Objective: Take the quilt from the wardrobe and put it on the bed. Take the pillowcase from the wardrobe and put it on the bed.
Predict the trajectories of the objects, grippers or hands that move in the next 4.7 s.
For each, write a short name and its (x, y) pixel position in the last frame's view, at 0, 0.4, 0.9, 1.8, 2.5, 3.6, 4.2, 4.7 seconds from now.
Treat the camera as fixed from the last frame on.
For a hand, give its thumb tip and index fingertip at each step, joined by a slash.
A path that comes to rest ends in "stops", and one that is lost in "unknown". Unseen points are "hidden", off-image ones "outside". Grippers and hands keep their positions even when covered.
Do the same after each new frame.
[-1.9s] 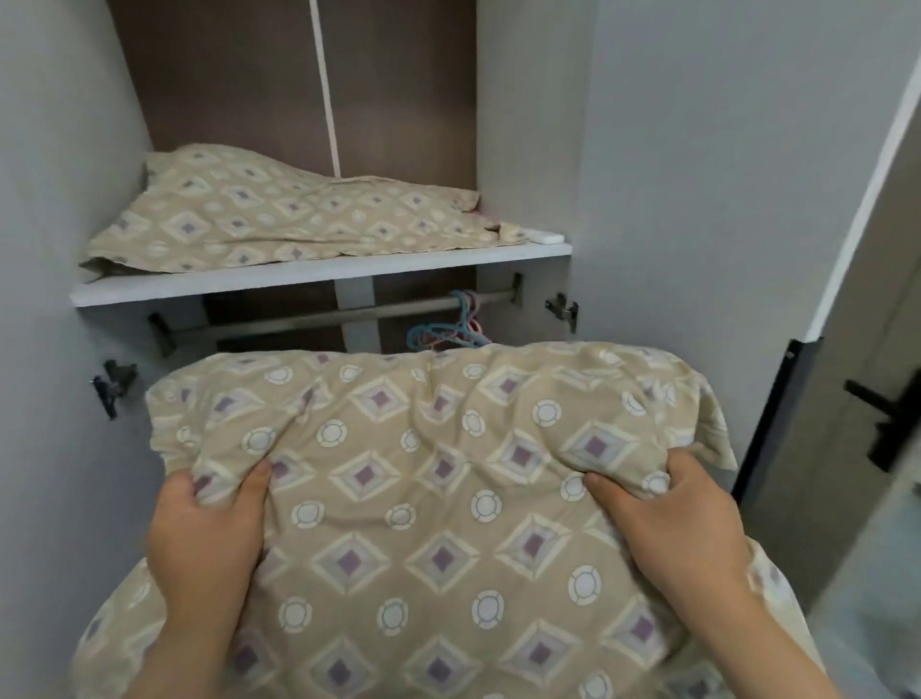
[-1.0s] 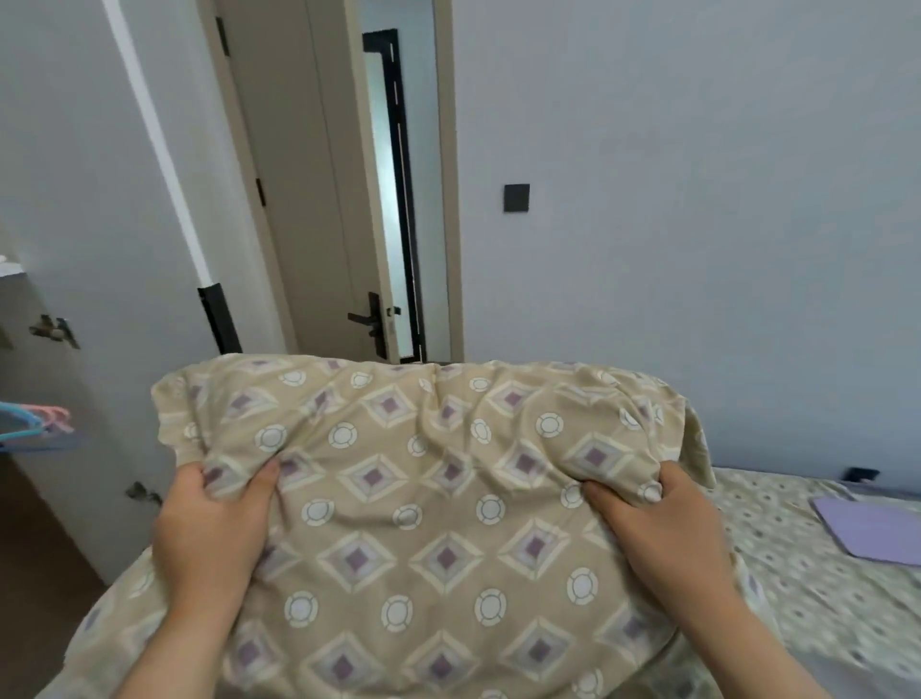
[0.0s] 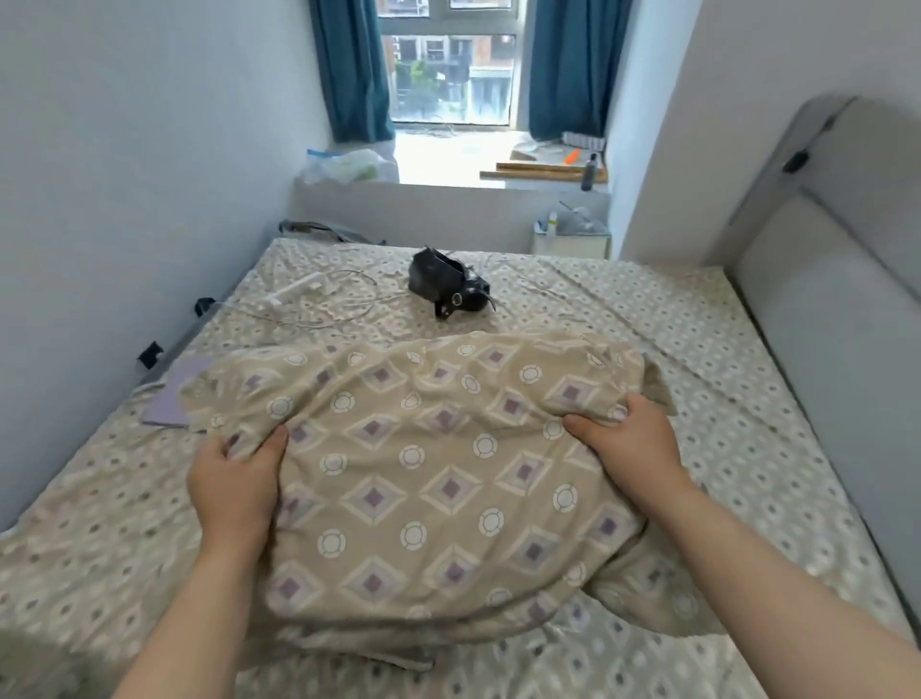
beige diamond-patterned pillow: (432, 487) (603, 559) (650, 598) (649, 586) (649, 586) hidden hidden hidden
left hand: (283, 424)/(252, 428) (473, 465)/(437, 466) (553, 520)/(535, 519) (574, 482)/(543, 468) (537, 356)/(514, 339) unknown
right hand: (561, 416)/(586, 404) (734, 508)/(761, 499) (755, 568)/(774, 566) (733, 520)/(745, 514) (690, 345)/(687, 299) unknown

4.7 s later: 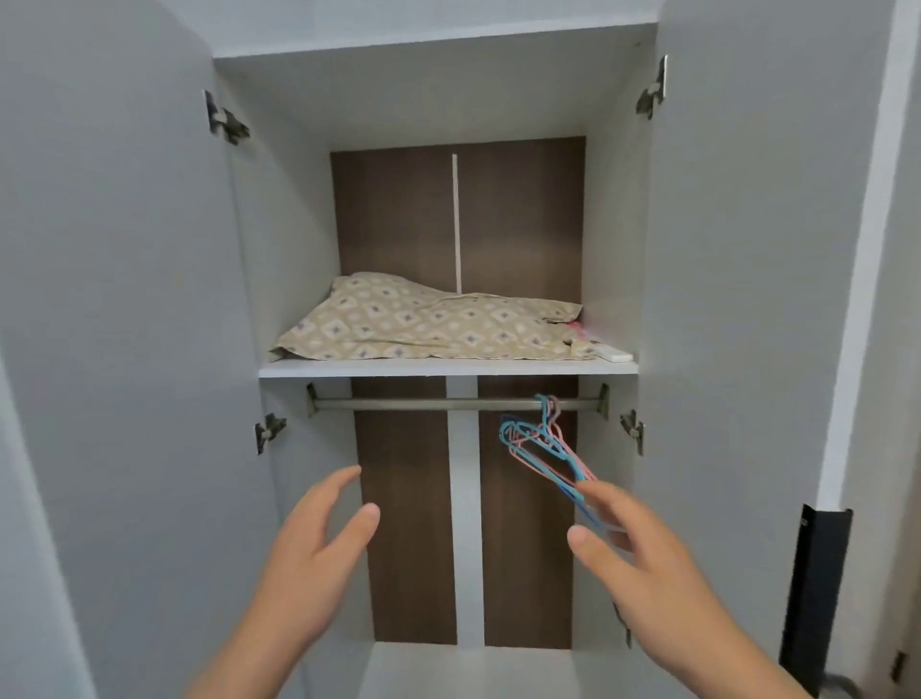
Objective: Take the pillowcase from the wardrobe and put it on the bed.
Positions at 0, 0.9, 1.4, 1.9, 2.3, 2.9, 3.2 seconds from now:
beige diamond-patterned pillow with wide flaps: (432, 323) (432, 323) (432, 323) (431, 340) (424, 338) (414, 306) (408, 313)
left hand: (374, 503)/(369, 464) (366, 329)/(357, 314) (393, 280)/(373, 280) (393, 291)/(352, 301) (386, 299)/(366, 308) (373, 265)/(357, 276) (363, 256)/(342, 266)
right hand: (565, 535)/(563, 488) (467, 339)/(483, 327) (471, 285)/(495, 286) (474, 305)/(499, 320) (475, 312)/(495, 321) (473, 255)/(495, 265) (483, 260)/(506, 273)

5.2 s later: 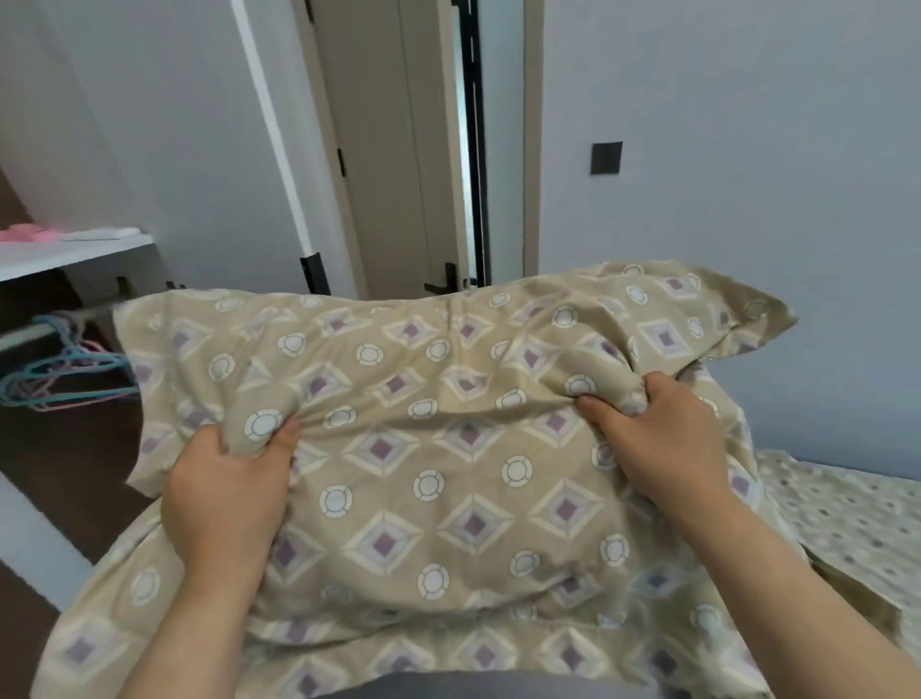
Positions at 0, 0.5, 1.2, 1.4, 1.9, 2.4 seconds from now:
beige diamond-patterned pillow with wide flaps: (439, 483) outside outside hidden hidden hidden
left hand: (293, 412)/(253, 445) (820, 382)/(749, 390) outside outside unknown
right hand: (582, 389)/(631, 414) outside unknown

